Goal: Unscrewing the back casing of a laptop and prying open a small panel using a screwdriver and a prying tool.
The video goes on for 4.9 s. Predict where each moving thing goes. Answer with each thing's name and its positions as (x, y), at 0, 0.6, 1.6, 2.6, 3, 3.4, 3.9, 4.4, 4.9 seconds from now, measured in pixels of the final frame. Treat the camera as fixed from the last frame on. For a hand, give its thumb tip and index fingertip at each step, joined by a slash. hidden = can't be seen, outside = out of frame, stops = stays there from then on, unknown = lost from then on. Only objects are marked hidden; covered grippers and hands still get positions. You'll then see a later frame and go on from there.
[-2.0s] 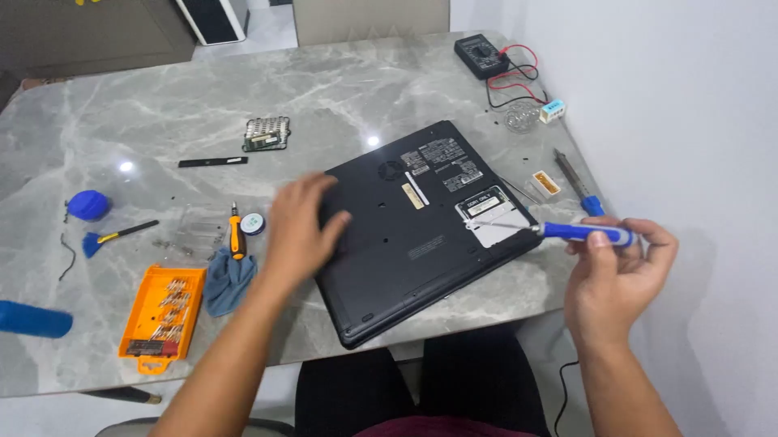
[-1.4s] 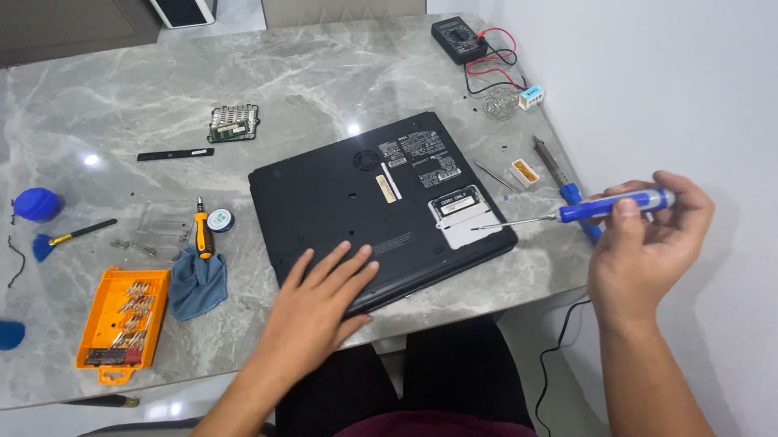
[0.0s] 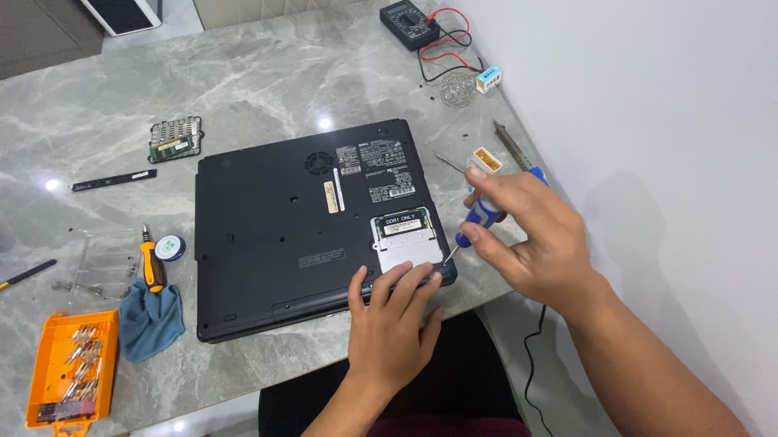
blue-handled screwdriver: (469, 232) (472, 231) (441, 186) (420, 189) (422, 188) (423, 194) (419, 185) (411, 175) (415, 179)
left hand: (438, 307)/(437, 279) (438, 308)/(437, 280) (421, 318)/(401, 321) (419, 312)/(398, 316) (420, 312)/(401, 315) stops
right hand: (466, 222)/(473, 179) (473, 217)/(482, 173) (447, 176)/(458, 130) (424, 186)/(424, 148) (423, 187)/(424, 150) (416, 206)/(425, 168) (414, 194)/(425, 164) (434, 173)/(412, 153) (403, 195)/(417, 160)

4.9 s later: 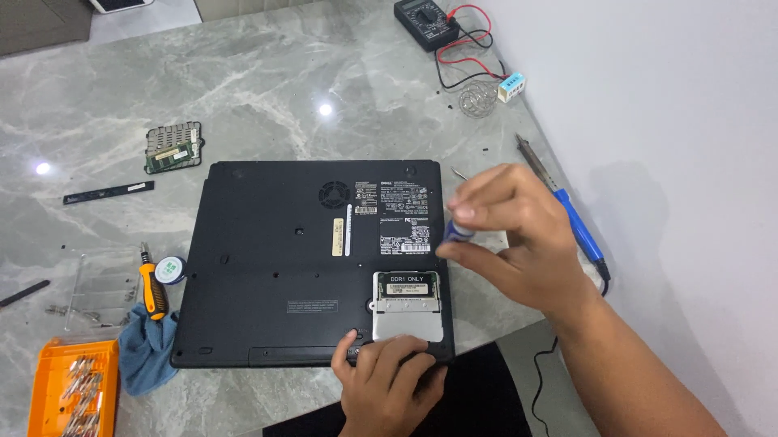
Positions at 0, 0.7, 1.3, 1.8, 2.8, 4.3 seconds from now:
right hand: (438, 247)/(460, 218) (464, 232)/(465, 220) (445, 253)/(459, 232) (466, 238)/(460, 221) (449, 244)/(482, 219) (443, 246)/(453, 226)

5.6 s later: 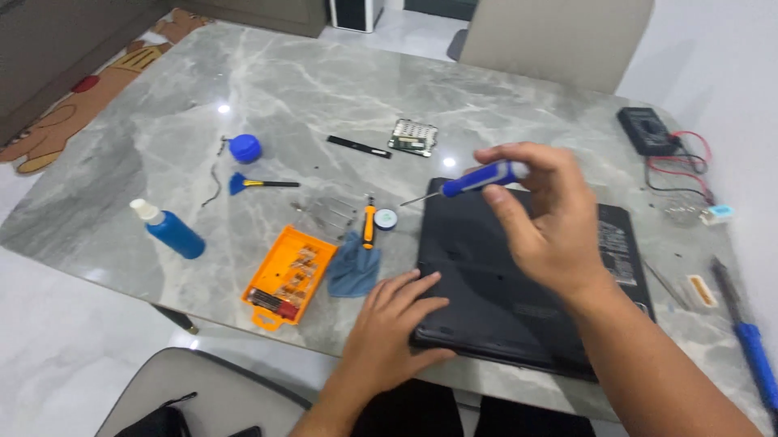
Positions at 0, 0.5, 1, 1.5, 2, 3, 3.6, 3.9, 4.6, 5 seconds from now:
blue-handled screwdriver: (462, 185) (340, 178) (331, 183) (358, 173) (439, 226) (445, 263) (442, 264) (441, 263) (445, 265) (545, 263)
left hand: (453, 353)/(446, 302) (441, 346)/(434, 275) (437, 344)/(430, 274) (398, 293)/(391, 256) (363, 274)/(365, 257) (361, 271)/(346, 249) (361, 272)/(347, 252) (362, 273)/(349, 252) (368, 276)/(352, 251) (374, 280)/(364, 260)
right hand: (489, 187)/(506, 151) (348, 179)/(339, 154) (337, 187)/(328, 163) (374, 171)/(375, 144) (475, 213)/(488, 186) (487, 260)/(499, 248) (484, 264)/(493, 251) (484, 263)/(495, 252) (488, 261)/(499, 249) (599, 261)/(616, 247)

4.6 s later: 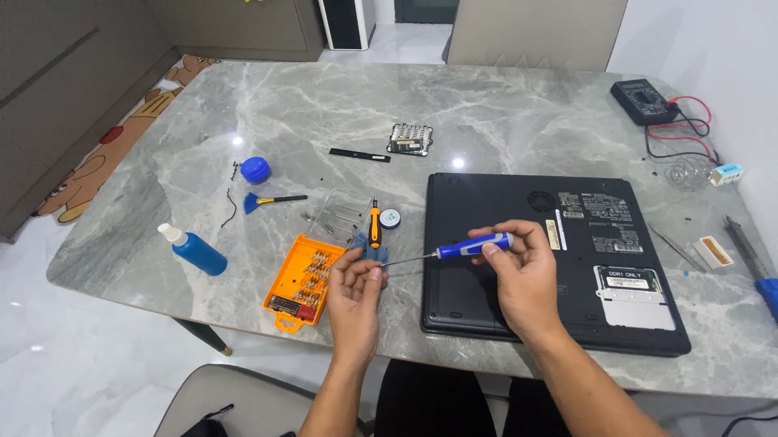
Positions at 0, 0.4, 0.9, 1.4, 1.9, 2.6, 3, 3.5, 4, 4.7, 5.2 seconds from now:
blue-handled screwdriver: (447, 251) (544, 239) outside outside outside outside (772, 302) outside outside outside outside
left hand: (377, 271)/(360, 251) (383, 274)/(373, 257) (410, 301)/(401, 274) (464, 337)/(458, 283) (464, 333)/(458, 282) (465, 335)/(457, 284) (469, 330)/(463, 285) (676, 368)/(699, 342) (679, 340)/(704, 342) (673, 343)/(696, 343) (672, 346)/(692, 341)
right hand: (488, 243)/(497, 230) (596, 229)/(611, 213) outside outside outside outside outside (730, 294)/outside outside outside outside

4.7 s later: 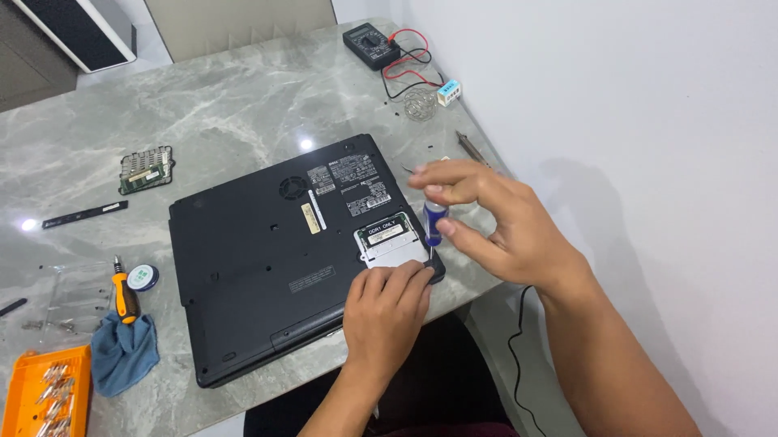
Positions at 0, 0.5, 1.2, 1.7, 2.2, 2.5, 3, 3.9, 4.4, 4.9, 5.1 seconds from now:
blue-handled screwdriver: (434, 228) (444, 227) (435, 222) (441, 226) (430, 231) (432, 226) (449, 222) (436, 229) (435, 232) (444, 225) (437, 230)
right hand: (440, 221)/(433, 205) (428, 237)/(449, 207) (428, 231)/(429, 201) (418, 239)/(443, 211) (432, 227)/(422, 208) (436, 218)/(429, 199) (429, 232)/(458, 202) (442, 223)/(431, 202) (427, 236)/(440, 217) (427, 233)/(453, 210) (444, 222)/(432, 207)

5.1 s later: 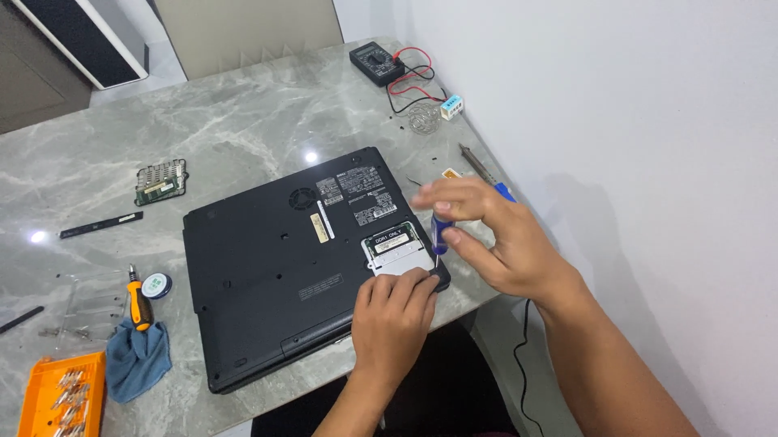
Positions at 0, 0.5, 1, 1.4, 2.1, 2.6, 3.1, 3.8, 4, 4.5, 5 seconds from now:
black laptop: (311, 263) (311, 263) (311, 263) (311, 263) (311, 263) (317, 254) (329, 239) stops
blue-handled screwdriver: (441, 235) (442, 239) (444, 237) (439, 230) (455, 206) (411, 217) (372, 228) (372, 230) (370, 231) (367, 237) (316, 237)
blue cloth: (137, 359) (137, 359) (137, 359) (137, 359) (137, 359) (137, 359) (137, 359) (77, 360) outside outside outside
left hand: (428, 285)/(435, 277) (427, 284)/(434, 276) (429, 286)/(435, 278) (430, 289)/(434, 278) (379, 317)/(374, 276) (235, 343)/(218, 290) (245, 380)/(217, 309) (76, 377)/(84, 365) outside outside (182, 382)/(192, 336)
right hand: (448, 228)/(437, 214) (442, 241)/(443, 222) (442, 236)/(445, 213) (425, 245)/(433, 204) (474, 221)/(507, 239) (396, 228)/(391, 219) (357, 234)/(384, 245) (357, 237)/(385, 242) (357, 238)/(384, 242) (363, 252)/(368, 239) (323, 235)/(320, 222)

